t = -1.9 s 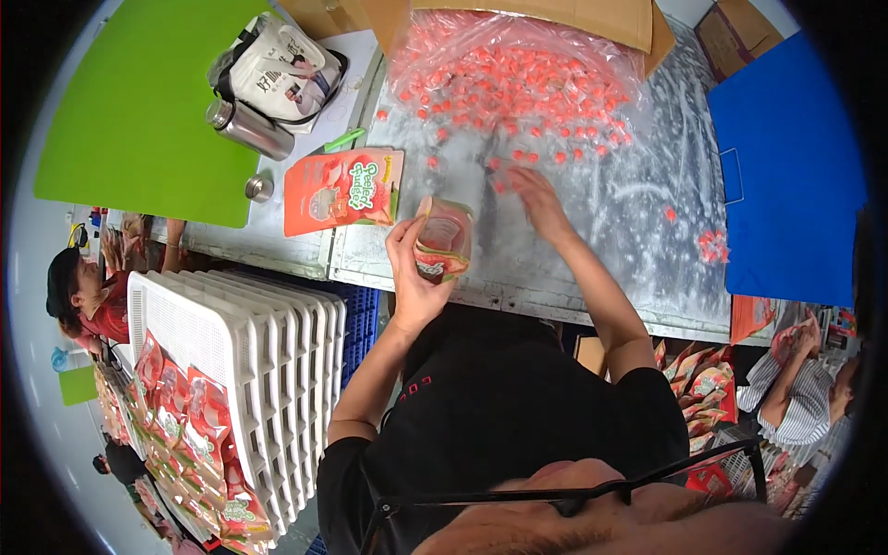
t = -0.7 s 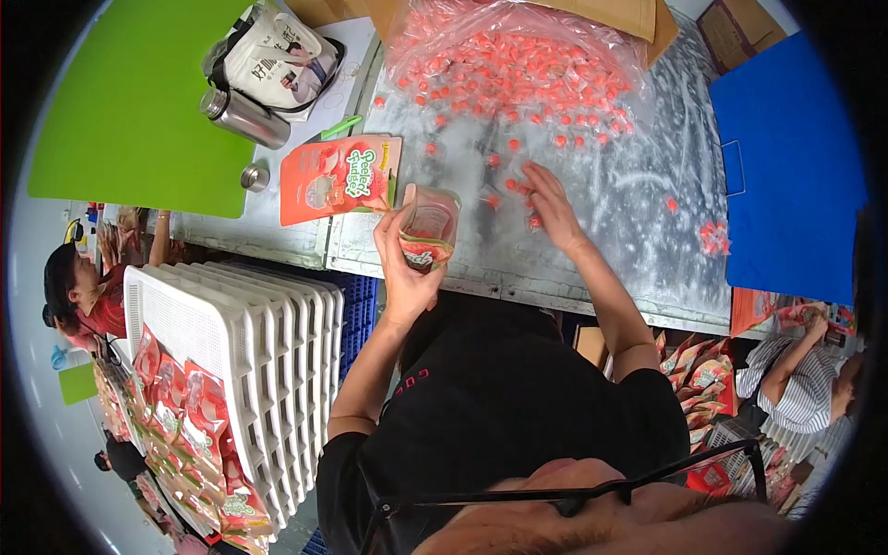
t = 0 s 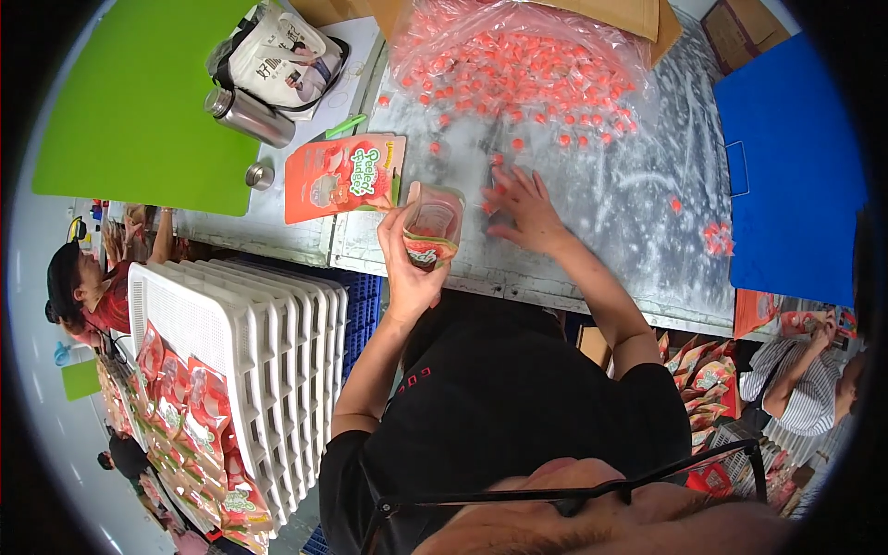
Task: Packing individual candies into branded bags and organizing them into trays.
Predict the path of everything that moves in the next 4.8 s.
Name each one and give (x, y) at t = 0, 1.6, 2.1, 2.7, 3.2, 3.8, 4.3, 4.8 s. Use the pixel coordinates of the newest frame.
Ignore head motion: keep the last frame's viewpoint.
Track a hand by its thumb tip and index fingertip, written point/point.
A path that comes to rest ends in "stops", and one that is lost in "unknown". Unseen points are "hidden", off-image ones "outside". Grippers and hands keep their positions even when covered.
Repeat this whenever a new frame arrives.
red Peeled Fudge pouch: (431, 228) (456, 224) (454, 225) (454, 249) (465, 258) (467, 254) stops
handful of wrapped red candies: (502, 203) (523, 243) (458, 224) hidden hidden hidden hidden hidden
left hand: (442, 253)/(412, 207) (471, 246)/(430, 202) (494, 252)/(418, 208) (474, 282)/(471, 221) (469, 262)/(466, 236) (442, 228)/(452, 216) (441, 228)/(453, 223) (436, 224)/(456, 231)
right hand: (500, 220)/(491, 186) (520, 248)/(515, 229) (479, 252)/(459, 221) (479, 278)/(472, 270) (478, 266)/(481, 252) (485, 221)/(482, 217) (480, 220)/(475, 218) (473, 224)/(466, 217)

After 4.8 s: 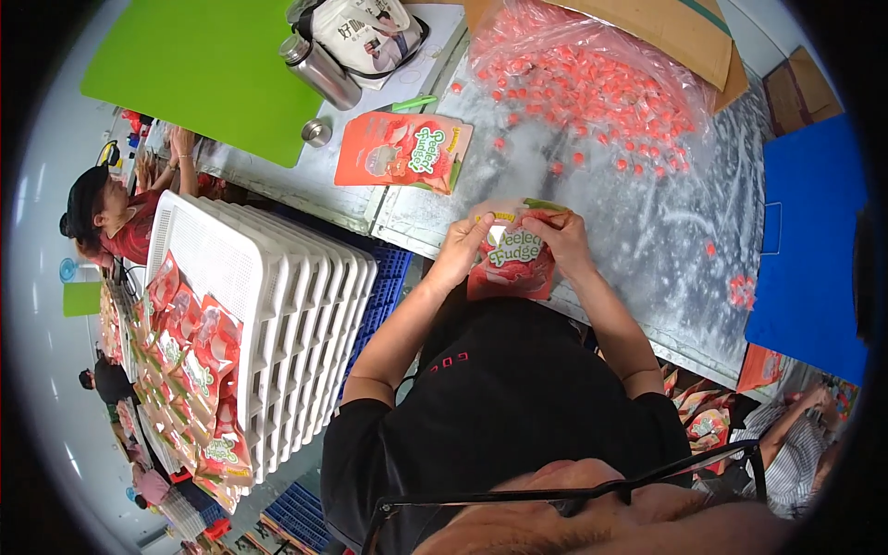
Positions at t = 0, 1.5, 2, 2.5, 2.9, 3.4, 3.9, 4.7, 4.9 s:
red Peeled Fudge pouch: (515, 251) (439, 242) (186, 317) (188, 307) stops
red Peeled Fudge pouch: (402, 151) (402, 151) (402, 151) (402, 151) (398, 149) (444, 148) (448, 200) (461, 264) (458, 264)
left hand: (490, 215)/(506, 226) (390, 198)/(407, 196) (168, 288)/(149, 301) (196, 253)/(173, 251) (460, 171)/(443, 158) (472, 181)/(462, 181) (491, 217)/(482, 218) (472, 271)/(480, 219) (465, 273)/(468, 215)
right hand: (525, 224)/(519, 215) (486, 182)/(470, 175) (520, 190)/(510, 190) (531, 200)/(523, 201) (535, 208)/(527, 209) (498, 197)/(488, 178) (488, 252)/(486, 235) (489, 168)/(498, 136) (495, 125)/(507, 92)

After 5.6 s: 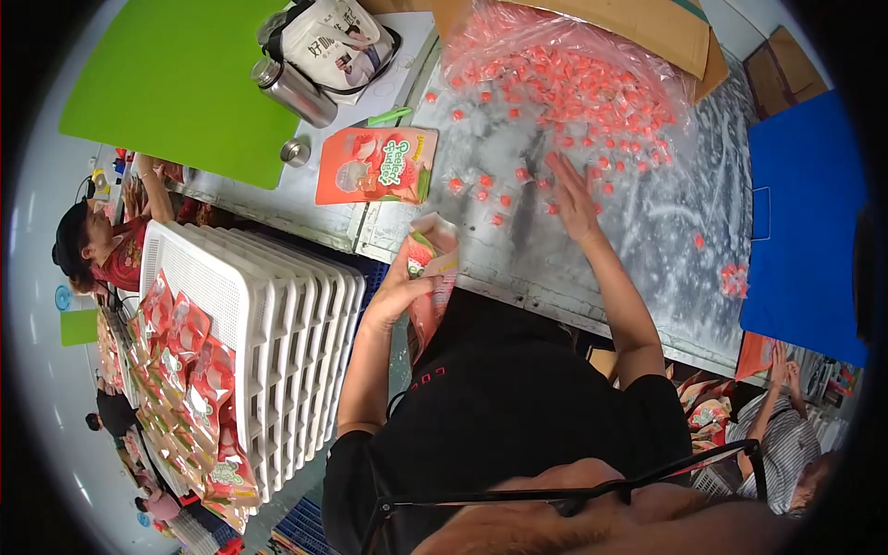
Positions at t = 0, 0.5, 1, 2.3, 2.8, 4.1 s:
red Peeled Fudge pouch: (430, 275) (426, 274) (422, 272) (413, 267) (413, 254) (404, 261)
handful of wrapped red candies: (486, 193) (479, 187) (493, 203) (493, 203) (493, 203) (464, 187)
wrapped red candy: hidden hidden hidden (522, 174) (718, 249) hidden
left hand: (433, 283)/(431, 224) (427, 284)/(424, 228) (425, 282)/(421, 223) (415, 280)/(408, 235) (419, 266)/(415, 225) (413, 275)/(398, 223)
right hand: (554, 186)/(550, 159) (488, 203)/(496, 168) (513, 208)/(516, 182) (534, 179)/(537, 171) (705, 238)/(711, 236) (457, 223)/(449, 183)

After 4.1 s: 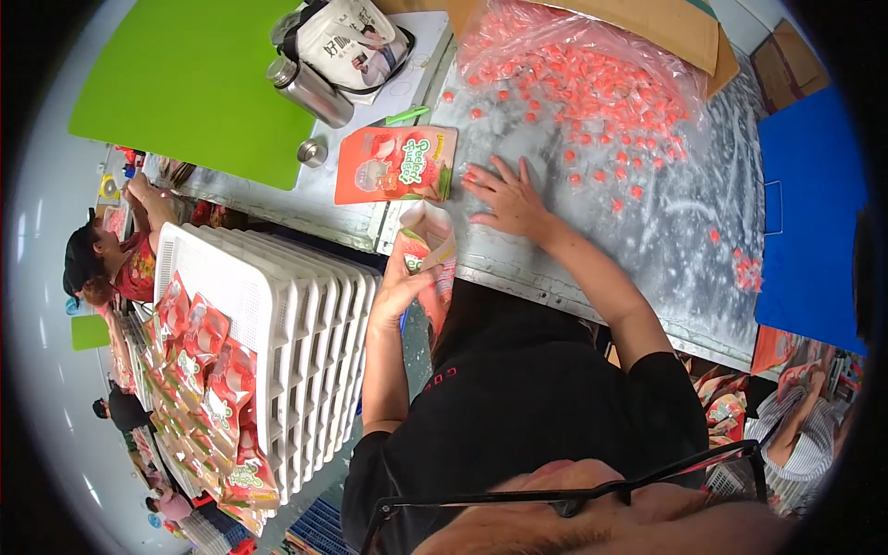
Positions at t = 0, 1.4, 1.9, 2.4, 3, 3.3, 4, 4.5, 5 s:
red Peeled Fudge pouch: (426, 259) (479, 237) (478, 230) (468, 230) (472, 229) (475, 230) (500, 236) (494, 221) (485, 230)
handful of wrapped red candies: (484, 185) (511, 205) hidden hidden hidden hidden hidden hidden hidden
handful of wrapped red candies: hidden hidden (564, 170) (553, 200) (550, 205) (541, 207) (529, 207) hidden hidden
handful of wrapped red candies: hidden hidden hidden hidden hidden hidden hidden (573, 128) (577, 191)
left hand: (436, 273)/(420, 222) (495, 256)/(478, 195) (493, 248)/(455, 193) (483, 250)/(446, 197) (481, 251)/(449, 194) (483, 254)/(455, 195) (515, 257)/(509, 198) (504, 242)/(469, 186) (497, 251)/(467, 195)
right hand: (477, 221)/(468, 181) (510, 190)/(503, 185) (541, 179)/(547, 158) (560, 216)/(573, 182) (565, 189)/(563, 160) (530, 230)/(522, 200) (521, 200)/(523, 189) (545, 137)/(552, 114) (600, 187)/(594, 170)

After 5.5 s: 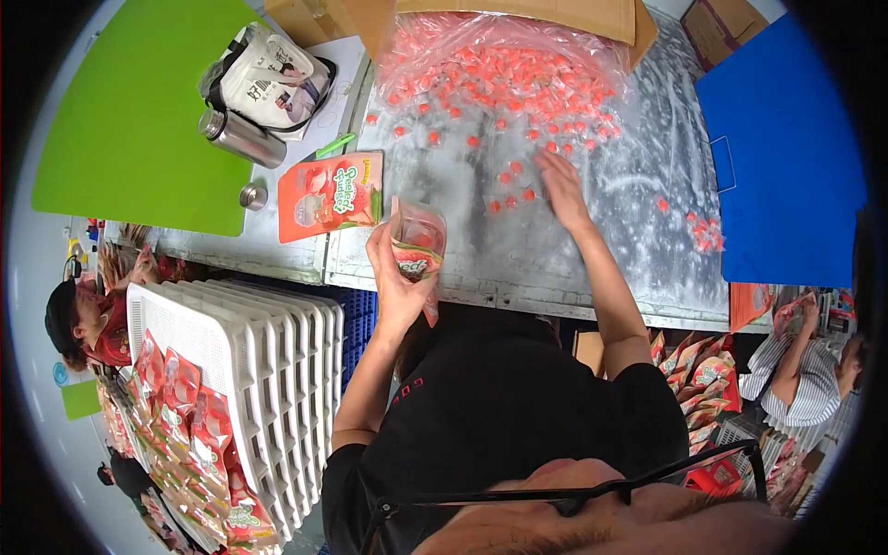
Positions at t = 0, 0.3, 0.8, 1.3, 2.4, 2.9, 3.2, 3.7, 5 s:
red Peeled Fudge pouch: (418, 247) (412, 248) (423, 257) (450, 231) (429, 258) (440, 280) (454, 277) (454, 261) (450, 260)
handful of wrapped red candies: (512, 189) (508, 188) (498, 204) (496, 191) hidden hidden hidden hidden hidden
left hand: (432, 267)/(392, 217) (428, 268)/(387, 220) (442, 266)/(399, 218) (465, 255)/(422, 201) (437, 292)/(430, 212) (445, 300)/(438, 249) (449, 300)/(444, 255) (425, 251)/(439, 241) (422, 232)/(426, 228)
right hand: (547, 173)/(539, 157) (520, 202)/(516, 171) (490, 218)/(486, 198) (498, 163)/(482, 155) (459, 266)/(452, 259) (472, 283)/(450, 276) (485, 270)/(470, 258) (481, 235)/(473, 232) (468, 223)/(461, 218)

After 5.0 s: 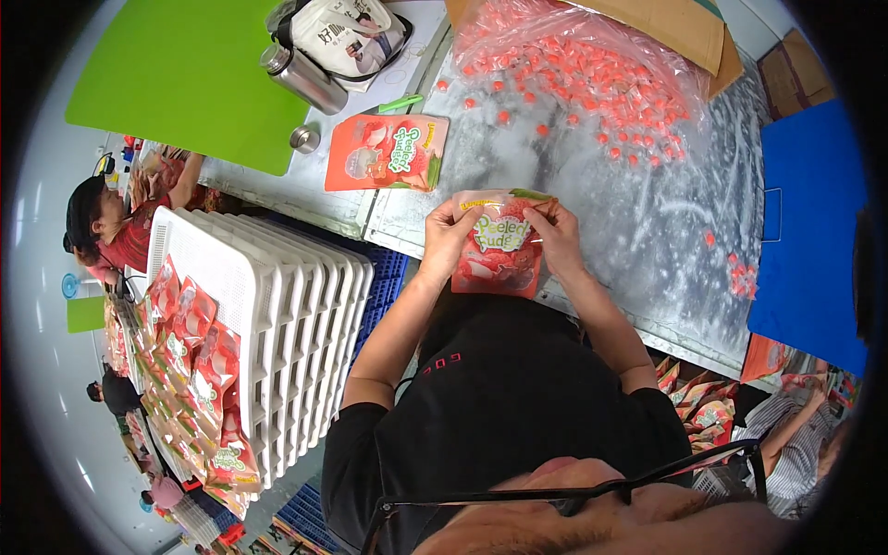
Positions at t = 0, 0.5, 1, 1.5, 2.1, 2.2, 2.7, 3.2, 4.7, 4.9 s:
red Peeled Fudge pouch: (499, 243) (499, 245) (499, 242) (503, 239) (505, 241) (504, 243) (503, 242) (503, 248) (165, 294) (161, 319)
left hand: (477, 208)/(482, 205) (487, 215)/(491, 204) (483, 208)/(491, 203) (465, 217)/(474, 217) (492, 214)/(496, 202) (491, 215)/(496, 204) (475, 211)/(485, 207) (467, 213)/(481, 213) (186, 260)/(165, 258) (180, 283)/(162, 287)
right hand: (526, 210)/(519, 203) (518, 214)/(511, 206) (515, 216)/(507, 206) (533, 208)/(525, 202) (517, 211)/(510, 201) (517, 212)/(510, 202) (520, 210)/(513, 203) (522, 215)/(518, 212) (488, 186)/(484, 190) (504, 190)/(501, 194)

